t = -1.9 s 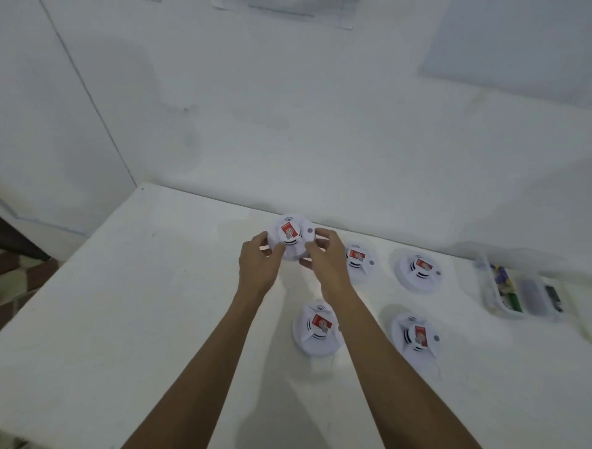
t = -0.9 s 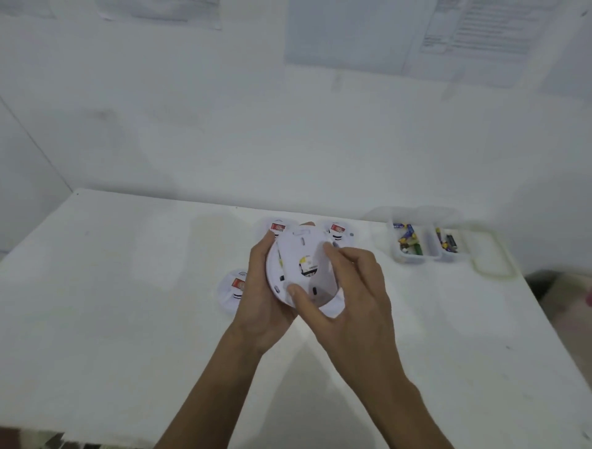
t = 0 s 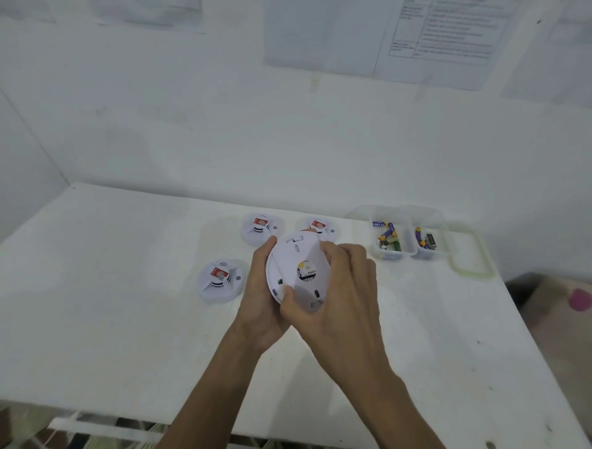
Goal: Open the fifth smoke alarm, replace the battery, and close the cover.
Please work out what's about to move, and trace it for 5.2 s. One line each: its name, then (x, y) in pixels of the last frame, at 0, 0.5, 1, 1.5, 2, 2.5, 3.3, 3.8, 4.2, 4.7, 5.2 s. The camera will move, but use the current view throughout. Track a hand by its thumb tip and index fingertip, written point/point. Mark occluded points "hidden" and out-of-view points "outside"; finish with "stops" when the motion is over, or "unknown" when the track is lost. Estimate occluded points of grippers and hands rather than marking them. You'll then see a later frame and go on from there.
round white smoke alarm: (300, 270) (290, 266) (279, 256) (277, 246) (289, 238) (285, 234) (255, 240) (231, 244) (224, 247) (237, 248) (240, 249)
white mounting plate cover: (305, 270) (287, 263) (272, 247) (265, 231) (285, 221) (275, 211) (293, 256) (265, 326) (256, 325) stops
black Eveready battery: hidden hidden hidden hidden hidden hidden (257, 247) (233, 251) (226, 254) (240, 256) (241, 256)
black Eveready battery: hidden hidden hidden hidden hidden hidden (259, 257) (234, 261) (227, 263) (238, 265) (236, 268)
left hand: (272, 243)/(314, 240) (266, 240)/(302, 236) (256, 231)/(291, 229) (251, 221)/(289, 217) (267, 212)/(307, 212) (262, 207)/(297, 208) (234, 215)/(269, 215) (212, 218)/(255, 221) (206, 220)/(250, 224) (217, 224)/(253, 224) (222, 226)/(254, 225)
right hand: (283, 287)/(316, 241) (272, 281)/(304, 227) (265, 274)/(300, 230) (268, 255)/(298, 221) (280, 253)/(303, 218) (275, 247)/(305, 212) (314, 262)/(316, 266) (285, 324)/(287, 323) (279, 309)/(286, 309) (238, 254)/(243, 249) (235, 255)/(232, 254)

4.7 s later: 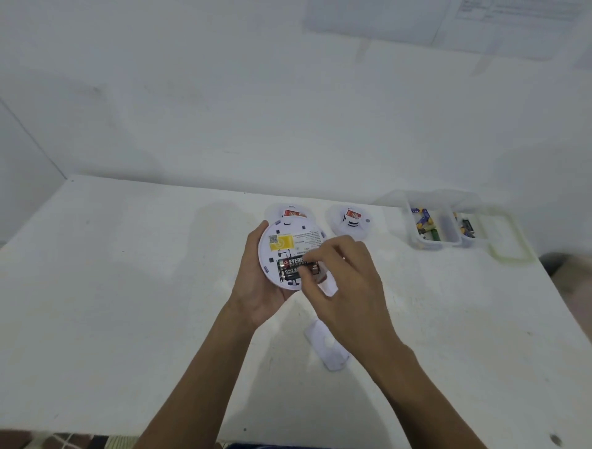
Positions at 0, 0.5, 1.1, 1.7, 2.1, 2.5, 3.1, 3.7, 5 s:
round white smoke alarm: (292, 253) (297, 254) (294, 260) (292, 264) (290, 252) (282, 236) (280, 232) (280, 229) (348, 227)
black Eveready battery: (296, 262) (306, 266) (304, 270) (311, 270) (304, 249) hidden hidden hidden (426, 222)
black Eveready battery: (295, 273) (295, 276) (292, 281) (294, 281) (291, 271) (289, 254) (285, 250) (289, 244) (449, 215)
left hand: (268, 227)/(307, 225) (274, 228)/(311, 226) (283, 231)/(304, 230) (283, 233)/(312, 232) (273, 223)/(301, 228) (258, 213)/(293, 208) (248, 212)/(283, 198) (244, 211)/(279, 196) (325, 204)/(350, 198)
right hand: (307, 265)/(308, 258) (300, 265)/(293, 262) (296, 268)/(291, 270) (300, 271)/(292, 271) (296, 251)/(295, 244) (324, 241)/(317, 248) (294, 239)/(303, 241) (290, 233)/(309, 237) (429, 213)/(436, 206)

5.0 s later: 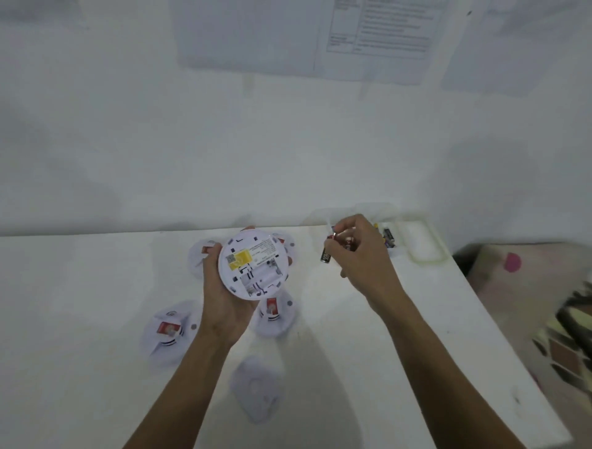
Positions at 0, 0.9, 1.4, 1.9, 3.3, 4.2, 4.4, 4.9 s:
round white smoke alarm: (253, 265) (347, 245) (339, 243) (318, 250) (311, 252) (313, 249) (311, 251) (263, 257)
black Eveready battery: (327, 250) (386, 234) hidden hidden hidden hidden hidden hidden
blue and yellow battery: hidden (353, 235) (353, 235) (353, 235) hidden (348, 228) (348, 222) (294, 239)
left hand: (223, 245)/(254, 234) (340, 228)/(341, 222) (331, 224)/(336, 221) (300, 237)/(319, 230) (302, 232)/(305, 232) (303, 232)/(312, 226) (300, 232)/(314, 228) (238, 242)/(263, 230)
right hand: (329, 241)/(334, 233) (386, 238)/(386, 235) (382, 221)/(380, 219) (360, 229)/(347, 229) (360, 225)/(348, 228) (346, 227)/(346, 226) (346, 224)/(342, 220) (299, 238)/(300, 223)

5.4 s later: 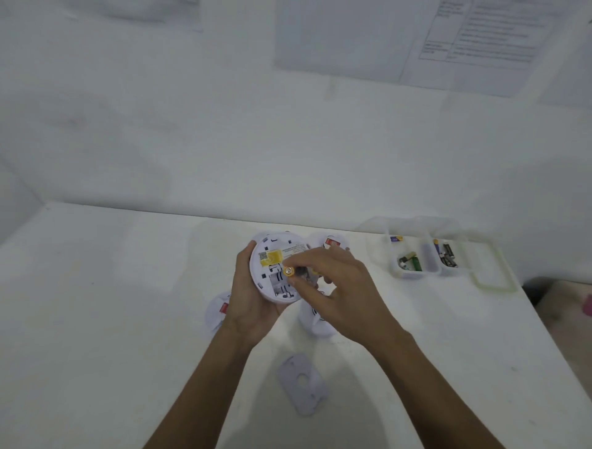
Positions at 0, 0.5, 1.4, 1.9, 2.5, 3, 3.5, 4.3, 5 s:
round white smoke alarm: (281, 268) (267, 261) (258, 260) (257, 256) (256, 255) (254, 259) (254, 259) (249, 294) (247, 303)
blue and yellow battery: (294, 271) (269, 273) (264, 268) (263, 264) (261, 263) (259, 267) (259, 268) (252, 304) (250, 312)
blue and yellow battery: hidden hidden (291, 252) (296, 255) (278, 266) (264, 277) (261, 282) (256, 313) (254, 322)
left hand: (263, 248)/(296, 249) (238, 242)/(276, 238) (232, 242)/(266, 234) (224, 239)/(262, 226) (225, 243)/(255, 231) (222, 246)/(253, 232) (222, 247)/(255, 232) (228, 274)/(262, 260) (226, 284)/(261, 266)
right hand: (294, 275)/(288, 264) (261, 277)/(259, 262) (253, 276)/(278, 261) (282, 253)/(278, 232) (279, 265)/(288, 258) (266, 277)/(281, 268) (262, 284)/(273, 272) (283, 361)/(306, 340) (296, 369)/(301, 376)

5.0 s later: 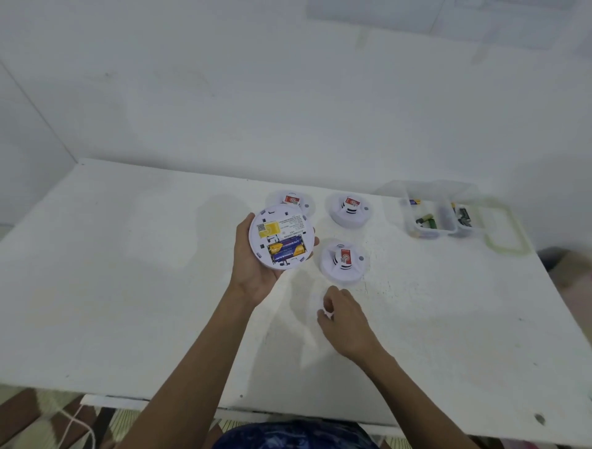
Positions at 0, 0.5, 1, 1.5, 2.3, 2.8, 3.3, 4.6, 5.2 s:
round white smoke alarm: (281, 237) (281, 223) (276, 210) (281, 211) (280, 202) (273, 196) (277, 201) (305, 192) (304, 197)
white mounting plate cover: (323, 306) (335, 230) (286, 214) (287, 214) (285, 209) (279, 206) (281, 212) hidden hidden
left hand: (265, 215)/(293, 207) (257, 212)/(289, 206) (259, 201)/(285, 195) (253, 197)/(276, 198) (254, 199)/(285, 192) (254, 187)/(286, 186) (252, 197)/(288, 190) (276, 195)/(286, 183) (279, 200)/(286, 186)
right hand: (320, 306)/(325, 309) (318, 227)/(333, 235) (266, 224)/(288, 205) (271, 222)/(287, 207) (261, 213)/(278, 198) (292, 209)/(278, 189) (310, 215)/(285, 196) (328, 210)/(320, 189) (328, 214)/(321, 193)

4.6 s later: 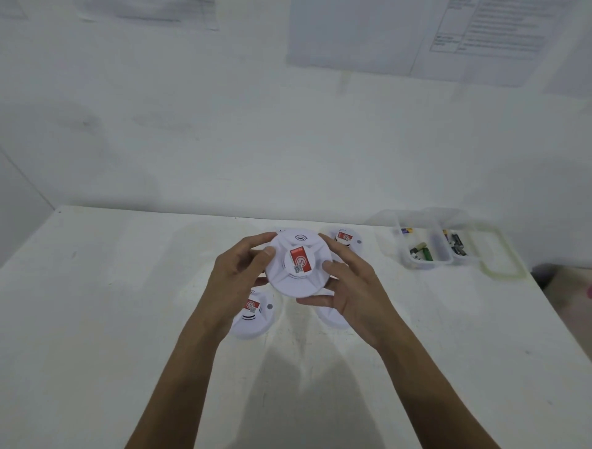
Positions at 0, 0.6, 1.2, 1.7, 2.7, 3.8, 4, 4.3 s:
round white smoke alarm: (299, 263) (298, 266) (296, 269) (294, 269) (270, 261) (217, 238) stops
left hand: (267, 249)/(277, 235) (271, 254)/(278, 238) (269, 256)/(276, 240) (266, 257)/(273, 241) (248, 255)/(253, 241) (203, 250)/(202, 245) (203, 248)/(199, 237) (255, 226)/(261, 215)
right hand: (323, 262)/(314, 238) (324, 265)/(314, 241) (322, 266)/(312, 242) (320, 267)/(310, 242) (313, 252)/(299, 253) (248, 256)/(243, 251) (253, 249)/(247, 239) (312, 237)/(298, 232)

